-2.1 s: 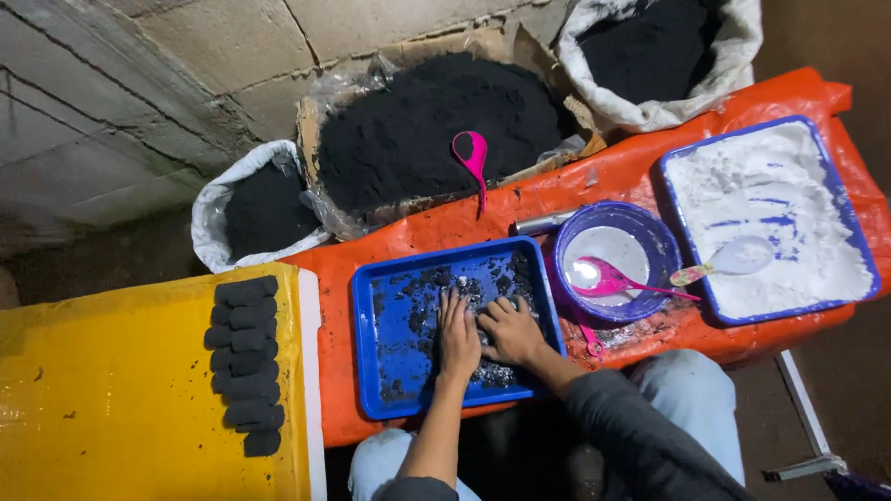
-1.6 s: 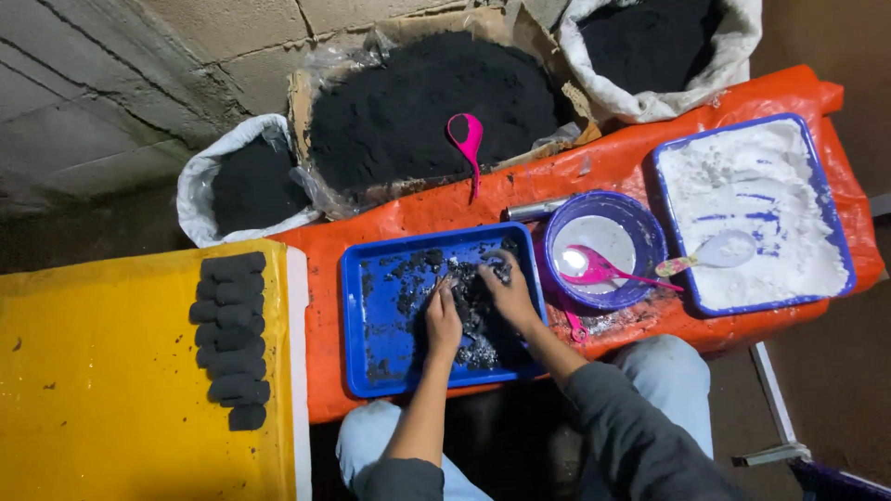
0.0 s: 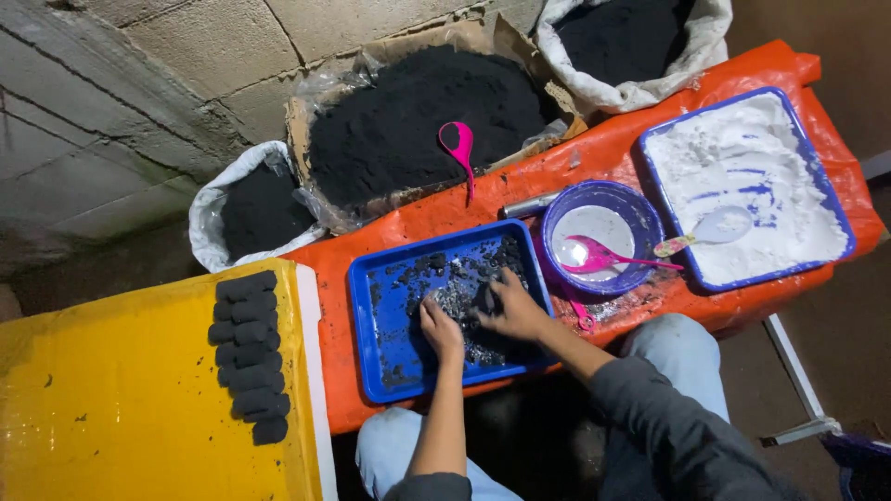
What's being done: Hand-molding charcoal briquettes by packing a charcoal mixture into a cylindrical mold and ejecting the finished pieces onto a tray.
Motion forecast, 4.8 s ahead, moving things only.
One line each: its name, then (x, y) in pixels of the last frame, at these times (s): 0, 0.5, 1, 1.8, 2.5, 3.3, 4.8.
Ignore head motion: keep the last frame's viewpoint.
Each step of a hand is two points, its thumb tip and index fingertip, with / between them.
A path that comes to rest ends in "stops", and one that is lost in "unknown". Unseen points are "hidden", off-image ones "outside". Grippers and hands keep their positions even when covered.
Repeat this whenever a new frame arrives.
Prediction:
damp black charcoal mixture: (473, 313) (470, 317) (469, 307) (492, 297) (472, 313) (469, 320) (473, 304)
left hand: (427, 303)/(434, 296) (424, 299)/(432, 294) (429, 310)/(440, 301) (499, 298)/(487, 298) (455, 281)/(469, 284) (438, 290)/(453, 286) (435, 288)/(431, 272)
right hand: (474, 321)/(483, 295) (463, 327)/(474, 311) (469, 280)/(465, 269) (505, 276)/(499, 265) (471, 353)/(465, 274) (448, 316)/(456, 311) (478, 317)/(491, 262)

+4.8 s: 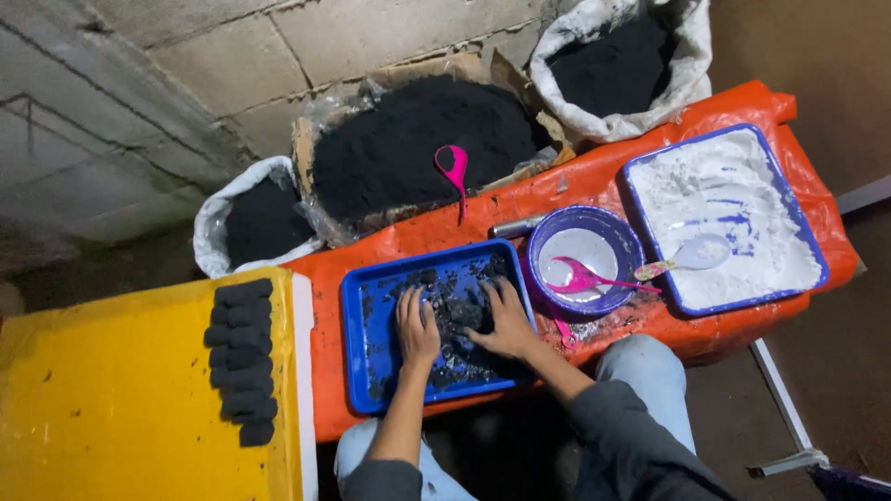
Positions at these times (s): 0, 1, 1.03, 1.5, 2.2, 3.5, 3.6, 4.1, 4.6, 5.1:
damp black charcoal mixture: (461, 320) (453, 333) (453, 331) (456, 325) (453, 327) (454, 325) (454, 322) (463, 332) (466, 349) (466, 347)
left hand: (425, 303)/(422, 288) (413, 305)/(411, 294) (415, 305)/(415, 295) (418, 308)/(422, 294) (401, 311)/(411, 299) (414, 307)/(432, 297) (413, 309)/(432, 298) (416, 312)/(433, 302) (421, 327)/(435, 322) (431, 325)/(440, 320)
right hand: (464, 333)/(480, 281) (436, 318)/(450, 321) (435, 315)/(449, 319) (425, 298)/(435, 295) (451, 321)/(453, 309) (442, 318)/(438, 291) (441, 317)/(435, 289) (463, 268)/(457, 275) (455, 366)/(456, 325) (464, 323)/(475, 331)

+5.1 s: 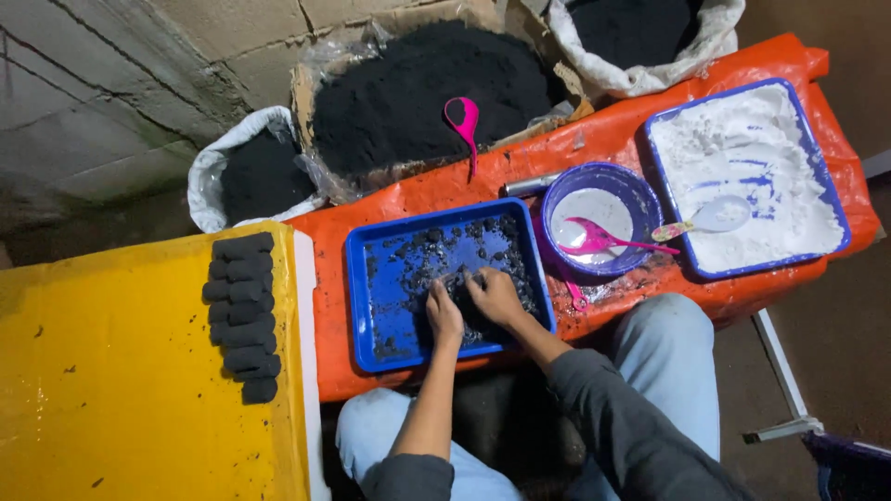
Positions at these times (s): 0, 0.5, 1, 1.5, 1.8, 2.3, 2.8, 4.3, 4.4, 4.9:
damp black charcoal mixture: (469, 306) (470, 291) (470, 309) (475, 305) (477, 314) (479, 303) (484, 318) (497, 288) stops
left hand: (434, 283)/(443, 280) (436, 295)/(450, 283) (451, 294)/(456, 285) (452, 297)/(454, 288) (455, 300)/(456, 292) (454, 298)/(453, 287) (474, 339)/(460, 297) (503, 323)/(503, 281) (516, 305)/(502, 289) (510, 265)/(493, 272)
right hand: (468, 282)/(479, 291) (479, 309)/(485, 268) (478, 319)/(461, 274) (464, 291)/(475, 280) (470, 306)/(478, 290) (487, 291)/(482, 272) (504, 360)/(484, 292) (510, 293)/(510, 252) (510, 290)/(512, 255) (510, 277)/(503, 259)

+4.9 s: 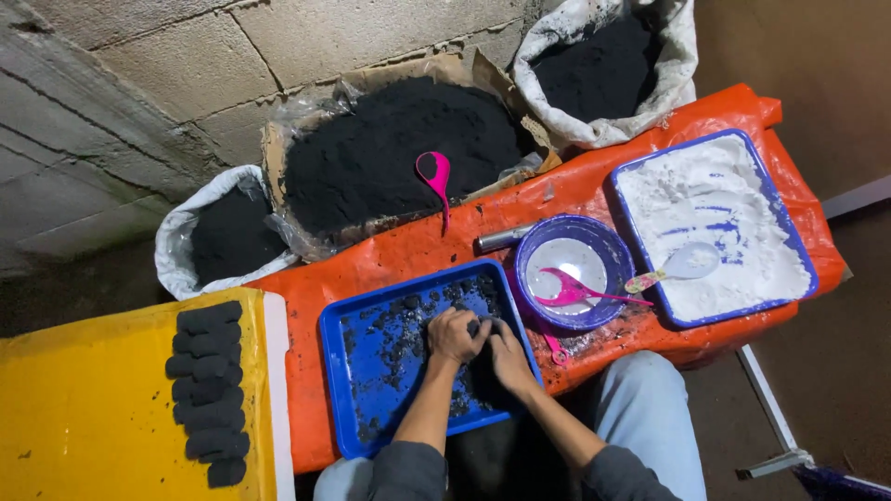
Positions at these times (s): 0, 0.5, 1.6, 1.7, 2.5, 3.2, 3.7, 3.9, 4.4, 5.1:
damp black charcoal mixture: (480, 342) (454, 351) (442, 356) (448, 357) (459, 355) (478, 356) (475, 338) (471, 331) (460, 344) (448, 349)
left hand: (490, 322)/(474, 329) (412, 331)/(415, 307) (404, 340)/(409, 327) (411, 339)/(415, 324) (429, 337)/(434, 320) (457, 319)/(456, 314) (444, 309)/(440, 300) (442, 302)/(436, 293) (413, 306)/(422, 299) (424, 331)/(430, 320)
right hand: (491, 336)/(484, 315) (477, 344)/(473, 321) (466, 351)/(452, 325) (474, 375)/(467, 332) (441, 310)/(455, 328) (474, 373)/(473, 342) (476, 350)/(478, 325) (469, 343)/(473, 323) (466, 378)/(477, 324) (449, 366)/(452, 338)

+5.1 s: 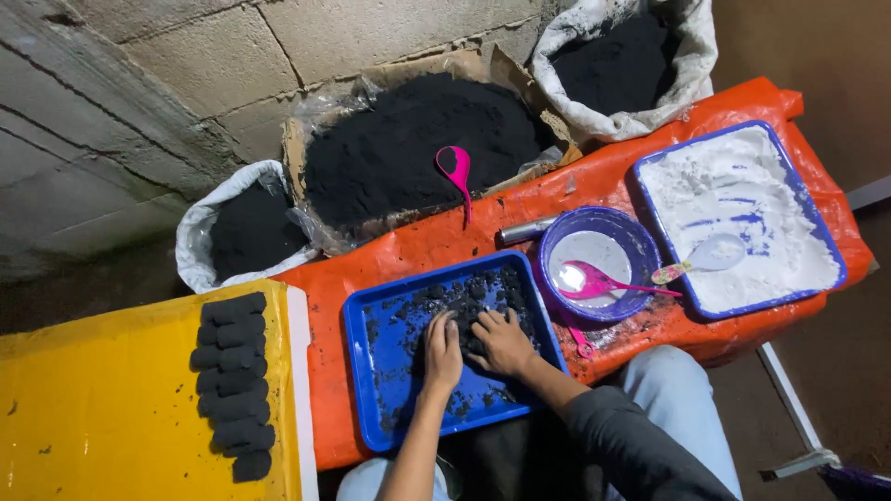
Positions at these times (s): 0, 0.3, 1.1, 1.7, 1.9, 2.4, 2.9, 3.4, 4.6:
damp black charcoal mixture: (472, 340) (464, 322) (505, 348) (504, 350) (465, 351) (464, 350) (467, 343) (439, 359) (460, 339)
left hand: (450, 320)/(454, 310) (447, 314)/(450, 306) (508, 327)/(490, 326) (492, 314)/(480, 337) (448, 314)/(444, 305) (447, 321)/(445, 314) (438, 314)/(453, 320) (400, 317)/(412, 315) (437, 325)/(441, 323)
right hand: (472, 358)/(474, 329) (463, 331)/(473, 322) (509, 344)/(511, 331) (494, 366)/(502, 329) (457, 392)/(456, 317) (468, 361)/(469, 337) (485, 313)/(484, 324) (438, 363)/(441, 340) (466, 355)/(455, 334)

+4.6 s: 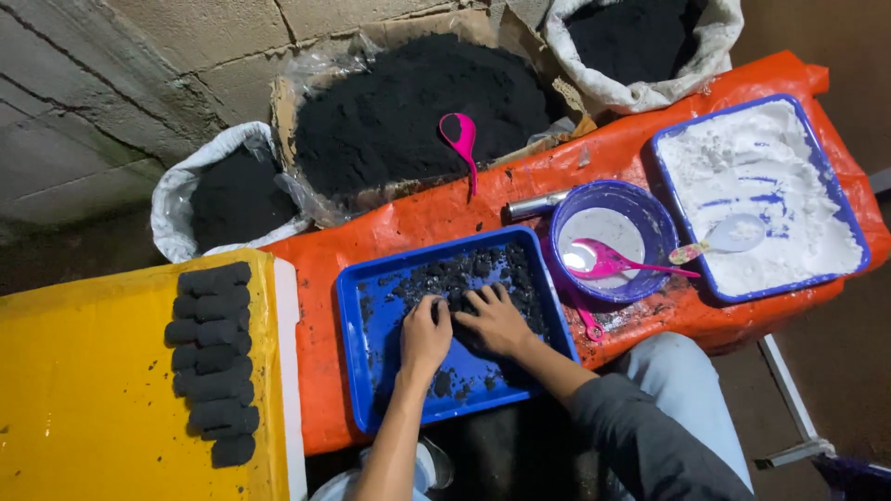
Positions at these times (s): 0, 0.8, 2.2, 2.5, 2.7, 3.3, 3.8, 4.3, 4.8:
damp black charcoal mixture: (462, 320) (483, 317) (478, 328) (462, 319) (459, 312) (484, 331) (468, 319) (461, 304) (464, 299)
right hand: (467, 338)/(456, 316) (499, 346)/(494, 290) (482, 339)/(486, 297) (462, 330)/(472, 314) (452, 301)/(470, 306) (481, 325)/(487, 301) (453, 336)/(447, 280) (453, 313)/(459, 280) (461, 278)/(469, 279)

